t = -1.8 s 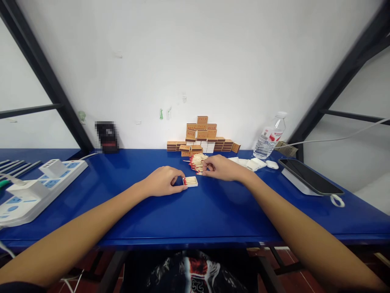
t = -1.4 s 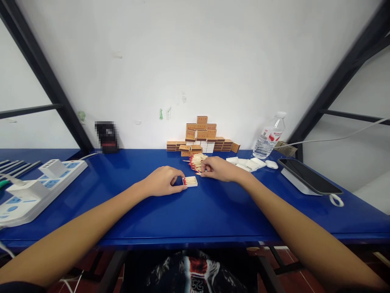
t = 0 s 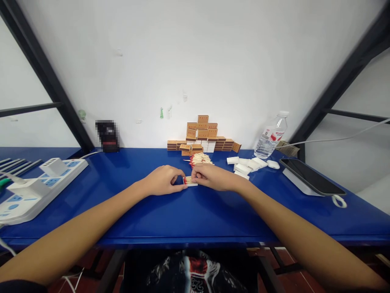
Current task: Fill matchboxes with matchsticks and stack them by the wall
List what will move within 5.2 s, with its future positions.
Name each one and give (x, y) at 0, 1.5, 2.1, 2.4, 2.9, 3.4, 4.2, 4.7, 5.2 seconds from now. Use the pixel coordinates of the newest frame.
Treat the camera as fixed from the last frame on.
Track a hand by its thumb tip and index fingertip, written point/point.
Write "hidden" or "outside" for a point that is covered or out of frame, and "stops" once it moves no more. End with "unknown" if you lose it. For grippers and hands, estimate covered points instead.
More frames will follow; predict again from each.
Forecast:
brown matchbox sleeve: (221, 138) (221, 138) (221, 138) (221, 138) (221, 138) (221, 138) (221, 138) (221, 138) (231, 125)
left hand: (186, 187)/(184, 182) (186, 186)/(185, 181) (186, 187)/(182, 183) (187, 187)/(180, 184) (187, 187)/(184, 182) (188, 187)/(183, 183) (187, 187)/(184, 182) (188, 185)/(186, 179) (185, 171)/(182, 162)
right hand: (194, 180)/(195, 182) (196, 180)/(195, 183) (193, 180)/(192, 182) (194, 181)/(187, 187) (200, 180)/(192, 183) (199, 181)/(192, 184) (197, 179)/(191, 181) (227, 135)/(231, 138) (232, 126)/(232, 132)

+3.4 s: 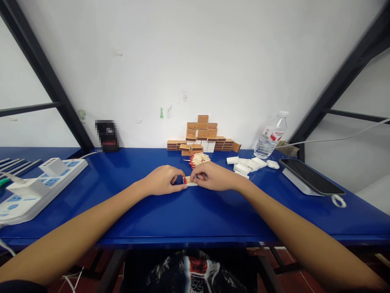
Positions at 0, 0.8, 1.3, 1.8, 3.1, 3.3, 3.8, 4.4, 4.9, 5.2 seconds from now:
white matchbox tray: (191, 181) (191, 181) (191, 181) (191, 181) (195, 174) (196, 174) (196, 167) (196, 166) (196, 162) hidden
brown matchbox sleeve: (221, 138) (221, 138) (221, 138) (231, 125) (181, 172) (183, 174) (183, 169) (183, 167) (187, 164) (187, 160)
left hand: (188, 187)/(183, 183) (187, 187)/(185, 182) (188, 185)/(186, 179) (185, 171)/(182, 162) (182, 180)/(183, 171) (181, 182)/(184, 171) (181, 176)/(183, 166) (181, 175)/(182, 165) (184, 170)/(184, 162) (185, 167)/(184, 158)
right hand: (199, 181)/(192, 184) (197, 178)/(191, 181) (227, 135)/(231, 138) (232, 126)/(232, 132) (199, 181)/(195, 173) (199, 180)/(194, 171) (198, 173)/(196, 164) (197, 171)/(196, 164) (194, 167)/(193, 159) (185, 176)/(185, 155)

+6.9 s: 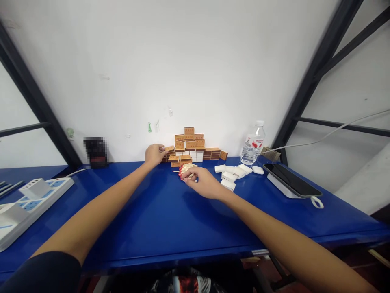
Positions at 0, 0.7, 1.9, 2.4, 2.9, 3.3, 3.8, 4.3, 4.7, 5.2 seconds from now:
white matchbox tray: (228, 185) (228, 185) (175, 197) (175, 197) (177, 195) stops
left hand: (168, 152)/(167, 149) (160, 169)/(162, 171) (175, 206)/(176, 193) (173, 204)/(173, 197) (175, 202)/(174, 195) stops
right hand: (186, 180)/(182, 181) (214, 159)/(215, 162) (192, 183)/(195, 182) (195, 179)/(198, 182) (186, 193)/(188, 194) (184, 195)/(184, 195) (187, 195)/(189, 196) (183, 196)/(184, 198) (186, 193)/(186, 192) (184, 195)/(183, 196)

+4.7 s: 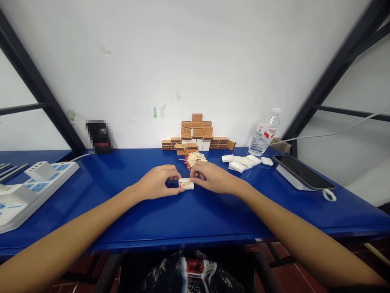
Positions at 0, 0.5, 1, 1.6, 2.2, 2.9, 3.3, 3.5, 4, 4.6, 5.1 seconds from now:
right hand: (192, 180)/(193, 180) (191, 182)/(190, 183) (189, 183)/(191, 185) (202, 170)/(200, 168) (204, 168)/(206, 171) (192, 182)/(192, 183) (193, 180)/(193, 182) (190, 181)/(192, 183) (186, 184)/(187, 186) (187, 189)/(187, 190) (187, 188)/(188, 188)

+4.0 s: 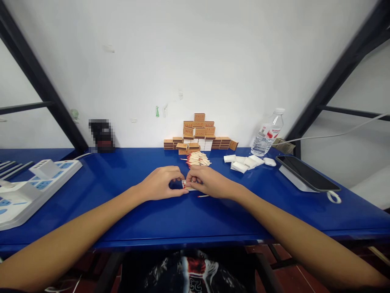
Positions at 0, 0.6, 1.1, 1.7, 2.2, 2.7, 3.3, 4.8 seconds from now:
red-tipped matchstick: (204, 196) (204, 196) (204, 196) (203, 196) (194, 166) (192, 173) hidden hidden
right hand: (188, 183)/(189, 185) (189, 189)/(188, 189) (188, 187)/(189, 187) (208, 195)/(208, 196) (194, 172)/(196, 174) (195, 172)/(197, 174) (200, 169)/(202, 171) (195, 182)/(196, 181)

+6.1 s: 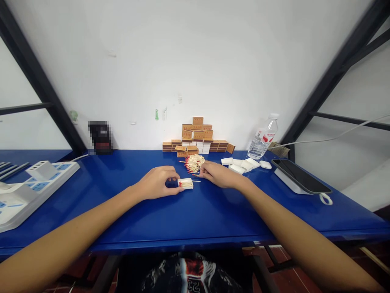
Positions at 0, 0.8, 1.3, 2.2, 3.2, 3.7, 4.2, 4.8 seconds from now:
right hand: (199, 174)/(203, 177) (188, 184)/(190, 186) (186, 184)/(188, 186) (186, 183)/(187, 185) (193, 175)/(195, 178) (199, 176)/(200, 179) (197, 172)/(197, 170) (200, 169)/(202, 171)

